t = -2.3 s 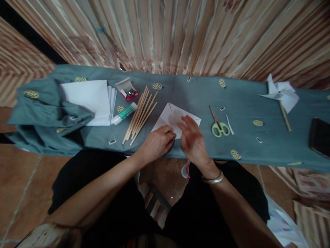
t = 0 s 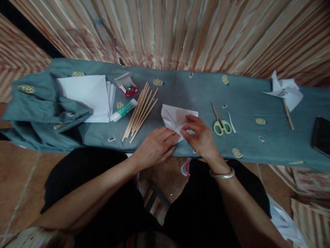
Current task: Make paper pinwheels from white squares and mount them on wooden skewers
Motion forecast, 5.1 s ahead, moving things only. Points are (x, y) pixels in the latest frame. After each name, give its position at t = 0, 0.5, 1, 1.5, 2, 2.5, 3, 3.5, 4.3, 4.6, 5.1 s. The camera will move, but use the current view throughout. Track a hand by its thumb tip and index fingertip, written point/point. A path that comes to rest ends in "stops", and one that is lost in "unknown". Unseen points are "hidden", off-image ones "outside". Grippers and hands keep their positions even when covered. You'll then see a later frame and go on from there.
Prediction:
left hand: (175, 146)/(179, 139) (172, 142)/(176, 133) (172, 141)/(176, 134) (172, 141)/(176, 134) (172, 141)/(175, 135) (173, 138)/(177, 134) (177, 142)/(178, 139) (173, 142)/(177, 137) (178, 153)/(180, 144) (177, 148)/(178, 147) (173, 145)/(175, 145)
right hand: (182, 130)/(181, 132) (181, 129)/(180, 131) (180, 130)/(180, 130) (180, 130)/(178, 128) (182, 135)/(173, 128) (181, 138)/(172, 125) (180, 138)/(171, 125) (193, 119)/(191, 108) (198, 131)/(197, 127) (199, 133)/(197, 127) (200, 140)/(195, 132)

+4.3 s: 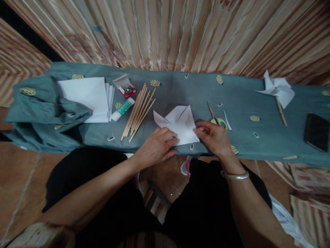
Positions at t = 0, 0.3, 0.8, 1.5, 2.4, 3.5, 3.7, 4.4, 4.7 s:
left hand: (176, 151)/(177, 142) (175, 146)/(176, 145) (171, 143)/(173, 143) (174, 151)/(177, 149) (174, 150)/(178, 145) (174, 151)/(179, 147) (174, 152)/(180, 147) (175, 152)/(179, 149) (174, 152)/(178, 150)
right hand: (195, 130)/(194, 125) (196, 131)/(194, 126) (197, 137)/(192, 130) (182, 131)/(178, 132) (180, 130)/(179, 133) (180, 131)/(177, 132) (181, 131)/(177, 132) (180, 131)/(175, 131) (181, 137)/(173, 132)

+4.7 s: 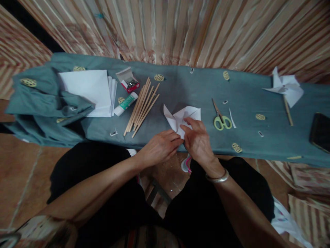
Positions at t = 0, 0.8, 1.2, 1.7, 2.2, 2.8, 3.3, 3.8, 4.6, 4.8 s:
left hand: (177, 148)/(181, 146) (179, 145)/(179, 145) (180, 144)/(179, 144) (180, 143)/(183, 138) (168, 132)/(176, 129) (180, 142)/(180, 135) (175, 137)/(177, 136) (174, 141)/(175, 142) (177, 144)/(179, 142) (177, 142)/(179, 141)
right hand: (185, 133)/(177, 128) (182, 135)/(175, 126) (183, 136)/(176, 126) (199, 125)/(193, 111) (200, 114)/(198, 105) (197, 121)/(195, 115) (201, 121)/(197, 115) (195, 134)/(192, 132) (181, 126)/(179, 128) (181, 125)/(179, 128)

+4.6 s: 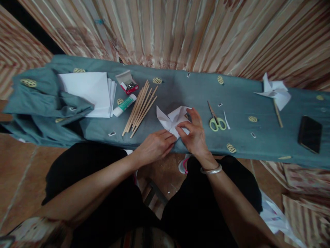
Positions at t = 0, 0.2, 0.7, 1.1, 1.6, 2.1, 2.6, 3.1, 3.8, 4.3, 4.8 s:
white paper square folded into a pinwheel: (174, 123) (173, 123) (173, 122) (173, 122) (172, 122) (172, 122) (173, 121) (171, 116) stops
left hand: (174, 144)/(175, 142) (174, 143)/(175, 141) (174, 144)/(178, 143) (174, 144)/(178, 142) (174, 144)/(177, 143) (162, 130)/(164, 129) (169, 126)/(169, 120) (170, 118)/(171, 115) (174, 121)/(171, 115) (174, 122)/(172, 117) (171, 118)/(169, 114)
right hand: (178, 127)/(176, 129) (178, 127)/(176, 129) (178, 126)/(177, 129) (176, 127)/(174, 128) (177, 131)/(171, 128) (179, 133)/(170, 128) (178, 128)/(171, 126) (173, 134)/(170, 118) (169, 138)/(170, 119) (173, 138)/(171, 120) (179, 132)/(183, 110)

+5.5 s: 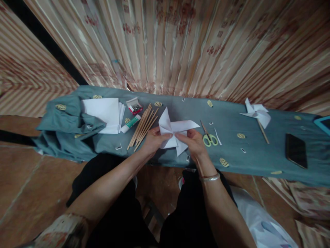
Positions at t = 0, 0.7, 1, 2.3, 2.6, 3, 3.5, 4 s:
white paper square folded into a pinwheel: (174, 132) (173, 130) (173, 129) (171, 131) (170, 132) (169, 132) (168, 129) (172, 131)
left hand: (176, 136)/(172, 131) (173, 133)/(169, 129) (173, 132)/(170, 127) (172, 136)/(168, 129) (171, 135)/(168, 129) (169, 135)/(167, 129) (168, 131)/(165, 126) (170, 133)/(168, 128)

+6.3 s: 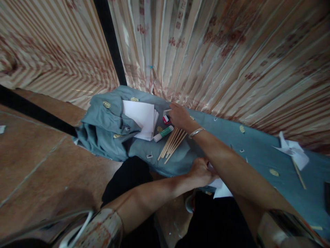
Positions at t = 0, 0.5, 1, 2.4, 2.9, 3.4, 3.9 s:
white paper square folded into a pinwheel: (221, 186) hidden hidden (201, 133) stops
small metal thumbtack: hidden hidden (247, 124) (215, 155) (217, 158) stops
right hand: (171, 116)/(170, 115) (173, 115)/(172, 116) (243, 125)/(240, 125) (217, 157)/(213, 156) (222, 160)/(215, 157) (217, 157)/(213, 157) (220, 159)/(217, 159)

